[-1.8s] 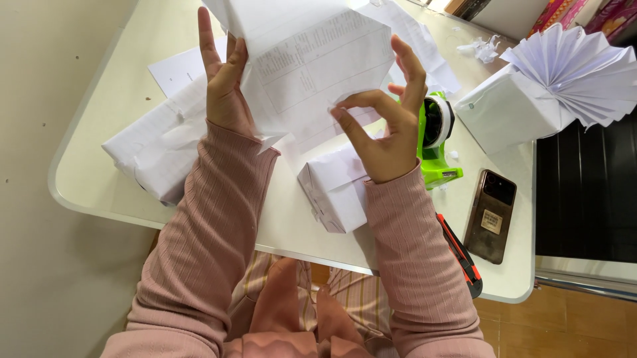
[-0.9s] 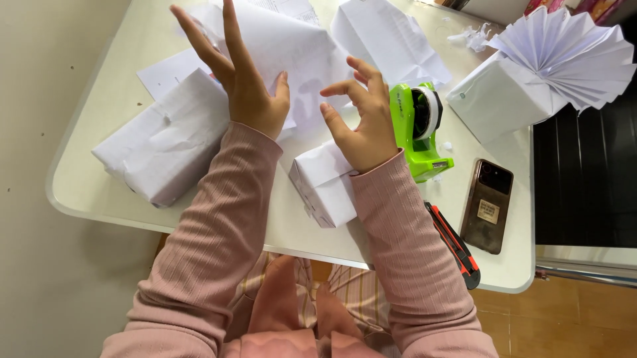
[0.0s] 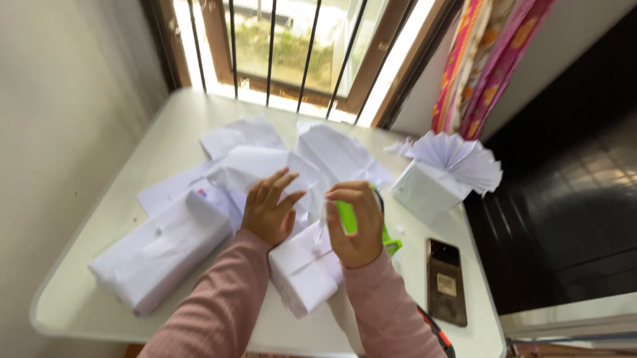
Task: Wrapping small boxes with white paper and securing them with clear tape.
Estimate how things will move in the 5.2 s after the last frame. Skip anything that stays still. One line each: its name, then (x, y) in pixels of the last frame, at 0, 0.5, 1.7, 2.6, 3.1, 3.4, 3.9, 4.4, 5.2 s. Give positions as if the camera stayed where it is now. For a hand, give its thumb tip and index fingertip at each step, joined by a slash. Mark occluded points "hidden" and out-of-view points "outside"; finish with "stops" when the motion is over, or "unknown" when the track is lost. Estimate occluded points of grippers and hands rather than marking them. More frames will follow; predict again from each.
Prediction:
small white wrapped box: (305, 268) (301, 277) (309, 260) (311, 231) (301, 238) (302, 240) (304, 239) (309, 238) (312, 243)
left hand: (294, 205)/(307, 192) (311, 216)/(310, 211) (307, 200)/(314, 205) (282, 193)/(319, 194) (281, 191)/(315, 209) (283, 190)/(316, 209) (292, 188)/(318, 211) (297, 198)/(320, 220) (293, 210)/(312, 227)
right hand: (329, 203)/(326, 198) (293, 237)/(297, 236) (307, 256)/(320, 228) (330, 232)/(332, 196) (319, 228)/(316, 213) (317, 245)/(317, 225) (325, 243)/(323, 226) (327, 227)/(326, 225) (338, 223)/(335, 218)

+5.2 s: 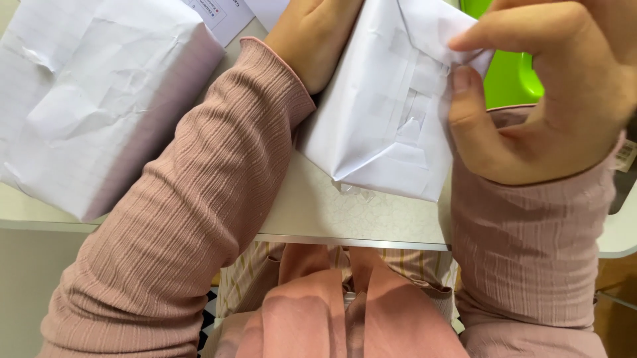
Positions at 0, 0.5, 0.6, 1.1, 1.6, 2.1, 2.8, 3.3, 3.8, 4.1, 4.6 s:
small white wrapped box: (388, 99) (386, 116) (384, 127) (380, 139) (382, 152) (391, 149) (381, 149) (376, 157) (373, 158) (387, 170) (389, 170)
left hand: (348, 8)/(387, 53) outside/(418, 36) outside/(429, 30) outside/(450, 40) outside/(468, 37) outside/(467, 21) outside/(461, 29) outside/(469, 34) outside/(457, 29) outside/(432, 48) outside/(470, 95)
right hand: (470, 55)/(465, 39) (447, 94)/(449, 73) (445, 108)/(447, 91) (442, 111)/(436, 108) (429, 104)/(401, 57) (441, 130)/(437, 49) (442, 108)/(442, 99) (391, 195)/(385, 173) (382, 180)/(401, 147) (381, 172)/(414, 157) (414, 150)/(405, 150)

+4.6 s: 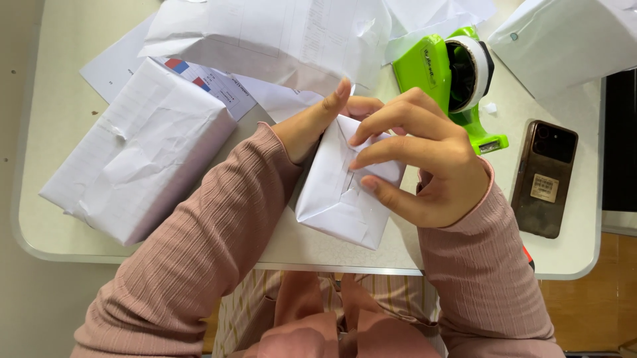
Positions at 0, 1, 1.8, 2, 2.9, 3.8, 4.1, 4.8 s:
small white wrapped box: (348, 184) (312, 171) (288, 118) (285, 116) (300, 165) (304, 130) (318, 154) (357, 177)
crumpled scrap of clear tape: hidden hidden (338, 229) (338, 229) hidden (337, 221) (398, 164) (433, 78)
left hand: (349, 77)/(400, 139) (317, 55)/(374, 109) (258, 28)/(340, 63) (247, 21)/(329, 54) (270, 40)/(348, 84) (257, 28)/(320, 47) (290, 43)/(341, 72) (364, 98)/(379, 91)
right hand: (361, 170)/(356, 170) (395, 110)/(409, 96) (368, 147)/(367, 146) (397, 148)/(386, 149) (401, 97)/(414, 99) (347, 224)/(338, 222) (418, 173)/(401, 158) (425, 92)/(449, 87)

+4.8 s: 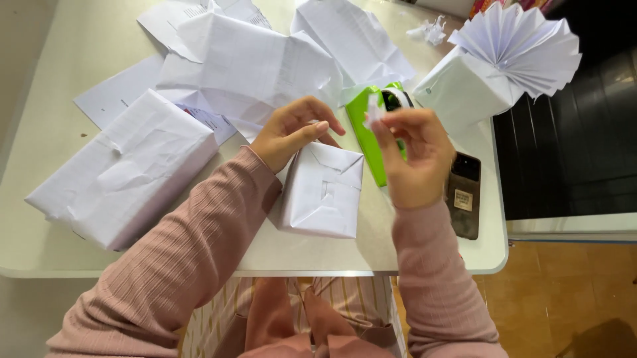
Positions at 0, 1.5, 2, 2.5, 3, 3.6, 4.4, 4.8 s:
crumpled scrap of clear tape: (373, 111) (357, 98) (400, 60) (375, 89) (366, 102) (355, 92) (355, 93) (369, 112)
left hand: (327, 125)/(337, 122) (303, 96)/(309, 103) (299, 95)/(309, 102) stops
right hand: (369, 122)/(384, 119) (365, 103)/(399, 65) (384, 109)/(416, 56) (376, 104)/(373, 97) (364, 105)/(363, 99) (380, 104)/(365, 94) (364, 108)/(357, 112) (387, 107)/(369, 140)

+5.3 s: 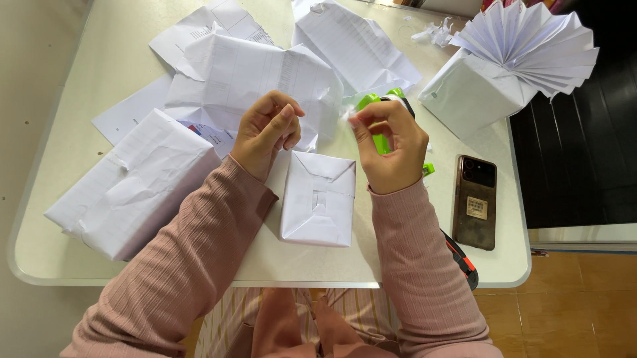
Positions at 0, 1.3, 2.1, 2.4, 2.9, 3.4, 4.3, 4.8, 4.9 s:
small white wrapped box: (317, 198) (317, 198) (317, 198) (317, 198) (317, 198) (317, 198) (319, 200) (315, 212) (315, 213)
crumpled scrap of clear tape: (349, 112) (335, 130) (336, 119) (328, 127) (324, 135) (357, 125) hidden hidden hidden
left hand: (289, 107)/(300, 113) (294, 112)/(312, 107) (318, 134)/(323, 136) (317, 131)/(325, 105) (318, 130)/(324, 121) (310, 115)/(315, 118) (299, 115)/(321, 119) (314, 133)/(347, 164) (315, 133)/(345, 169)
right hand: (351, 117)/(357, 118) (377, 117)/(381, 79) (383, 119)/(364, 93) (380, 122)/(357, 95) (373, 124)/(348, 100) (388, 121)/(378, 81) (323, 183)/(309, 161) (338, 190)/(330, 173) (342, 205)/(324, 175)

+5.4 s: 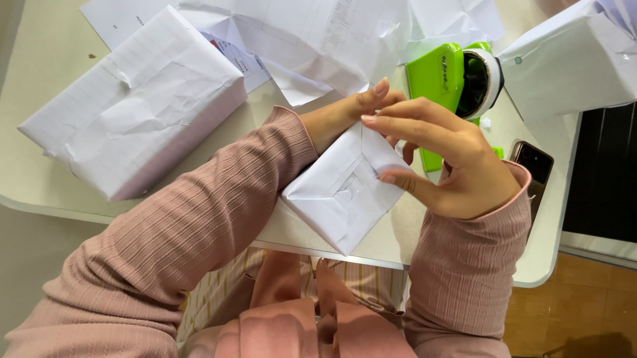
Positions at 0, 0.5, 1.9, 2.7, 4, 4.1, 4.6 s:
small white wrapped box: (346, 187) (345, 190) (365, 194) (367, 204) stops
left hand: (391, 81)/(395, 129) (383, 82)/(389, 124) (352, 206)/(432, 103) (351, 209)/(430, 125) stops
right hand: (381, 174)/(369, 123) (369, 165)/(363, 141) (399, 168)/(398, 157) (420, 166)/(410, 177) (430, 208)/(415, 201) (414, 239)/(405, 205) (411, 217)/(420, 202)

